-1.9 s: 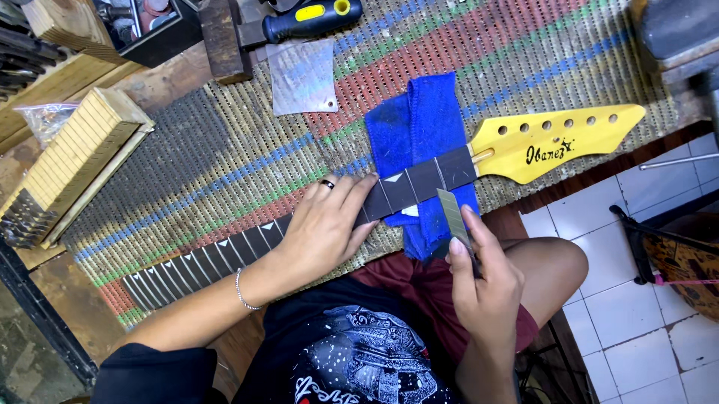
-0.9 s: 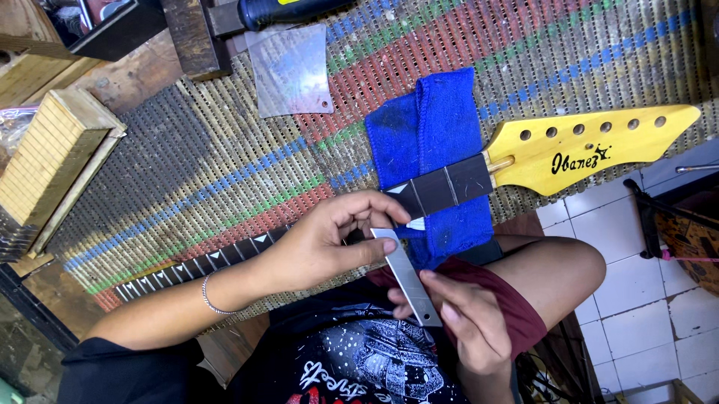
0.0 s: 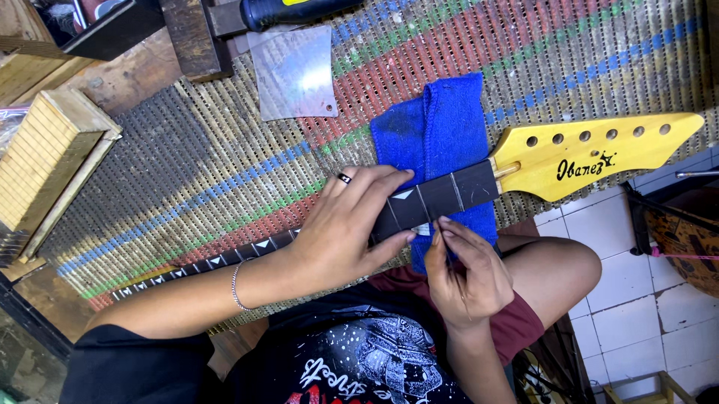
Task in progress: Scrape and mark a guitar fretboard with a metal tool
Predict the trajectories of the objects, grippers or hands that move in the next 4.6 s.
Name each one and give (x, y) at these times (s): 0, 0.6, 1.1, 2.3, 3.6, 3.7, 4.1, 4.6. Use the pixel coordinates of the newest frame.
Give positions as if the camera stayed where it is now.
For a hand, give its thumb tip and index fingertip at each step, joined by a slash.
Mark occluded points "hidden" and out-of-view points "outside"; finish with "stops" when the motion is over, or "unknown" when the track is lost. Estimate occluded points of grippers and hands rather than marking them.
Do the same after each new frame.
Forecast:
metal snap-off blade: (448, 258) (443, 263) (431, 255) (422, 253) stops
right hand: (438, 232)/(446, 234) (435, 228)/(432, 219) (427, 224)/(426, 222) (423, 221)/(422, 220) (422, 222)/(425, 219) (423, 222)/(423, 219) (413, 218)/(417, 218) (414, 214)/(415, 213)

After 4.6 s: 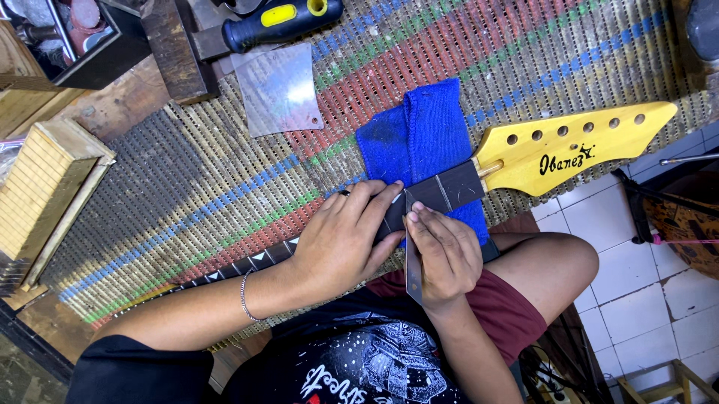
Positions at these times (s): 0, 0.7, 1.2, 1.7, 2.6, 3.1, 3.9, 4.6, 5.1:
metal snap-off blade: (411, 251) (435, 261) (429, 256) (423, 248) (436, 259) (470, 276) (460, 245) (434, 228) (432, 230)
left hand: (397, 236)/(399, 187) (397, 236)/(400, 188) (396, 238)/(399, 188) (395, 237)/(400, 188) (396, 238)/(399, 188) (401, 225)/(400, 189) (395, 176)/(398, 182) (402, 187)/(415, 184) (402, 188)/(415, 187)
right hand: (401, 218)/(403, 218) (415, 218)/(422, 225) (409, 214)/(412, 218) (406, 206)/(407, 210) (417, 212)/(420, 219) (446, 249)/(457, 243) (444, 268)/(463, 223) (436, 245)/(442, 221) (435, 249)/(442, 229)

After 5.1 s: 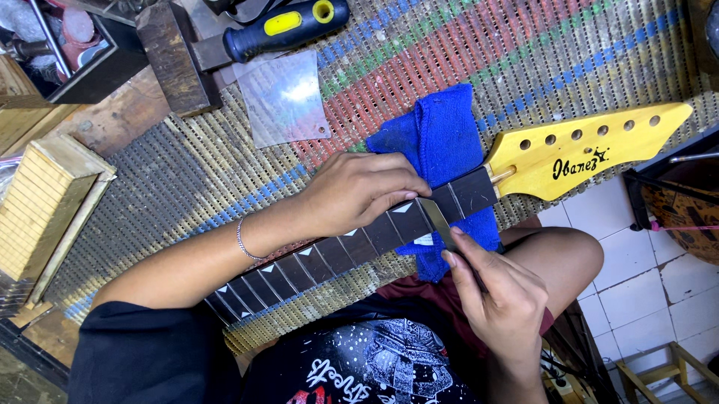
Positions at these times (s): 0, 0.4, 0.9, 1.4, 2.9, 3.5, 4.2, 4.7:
guitar neck with yellow headstock: (408, 222) (407, 222) (407, 223) (409, 223) (426, 256) (436, 256) (438, 253) (438, 249)
metal snap-off blade: (446, 236) (444, 235) (442, 233) (453, 230) (482, 293) (464, 290) (458, 285) (458, 279)
left hand: (415, 195)/(428, 193) (413, 193)/(427, 194) (412, 196)/(428, 194) (409, 190)/(425, 177) (429, 270)/(415, 253) (436, 275)/(442, 235) (441, 272)/(447, 234) (441, 270)/(447, 234)
right hand: (450, 256)/(457, 235) (449, 256)/(455, 234) (448, 256)/(453, 235) (458, 253)/(465, 233) (478, 308)/(482, 307) (469, 316)/(476, 295) (465, 315)/(467, 290) (465, 305)/(467, 283)

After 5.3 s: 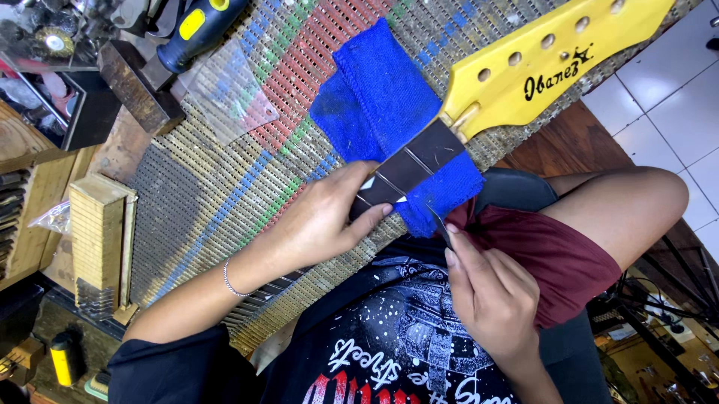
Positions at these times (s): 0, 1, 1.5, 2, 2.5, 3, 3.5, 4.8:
guitar neck with yellow headstock: (380, 192) (375, 192) (368, 190) stops
metal snap-off blade: (443, 229) (403, 188) stops
left hand: (388, 210)/(381, 172) (385, 179)/(394, 164) (376, 168)/(379, 170) stops
right hand: (450, 255)/(453, 230) (409, 197)/(414, 186) (413, 198)/(416, 189) (410, 198)/(415, 182) (411, 197)/(416, 182) (409, 193)/(413, 184) (414, 194)/(419, 181) (415, 196)/(421, 183)

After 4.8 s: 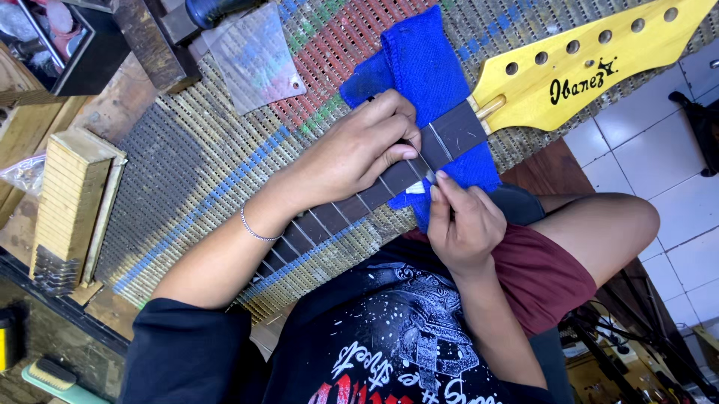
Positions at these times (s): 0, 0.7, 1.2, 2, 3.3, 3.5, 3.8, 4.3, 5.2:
left hand: (415, 149)/(413, 151) (417, 149)/(410, 151) (425, 142)/(412, 138) (426, 144)/(408, 146) (432, 146)/(414, 149) stops

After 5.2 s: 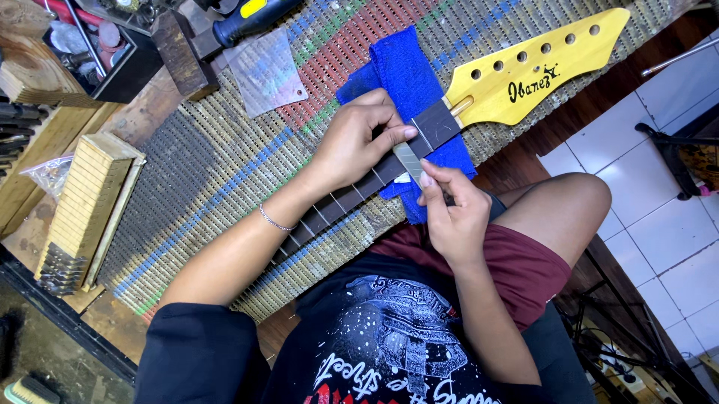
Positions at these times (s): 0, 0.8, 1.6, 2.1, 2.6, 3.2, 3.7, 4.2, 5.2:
guitar neck with yellow headstock: (388, 168) (386, 165) (385, 164) (378, 164) (365, 168) (384, 160) stops
metal snap-off blade: (412, 166) (412, 159) (408, 157) (402, 157) (398, 151) (392, 145) stops
left hand: (416, 133)/(397, 139) (412, 124)/(398, 133) (411, 124)/(397, 134) (402, 127)/(391, 132) (385, 138)/(385, 139) (384, 132)/(389, 133) (381, 158)/(387, 136) stops
right hand: (426, 175)/(419, 165) (427, 166)/(420, 153) (423, 168)/(416, 157) (411, 172)/(416, 151) (402, 158)/(395, 128) (402, 157)/(381, 139) (406, 162)/(383, 140) (411, 172)/(386, 145) (415, 169)/(390, 141)

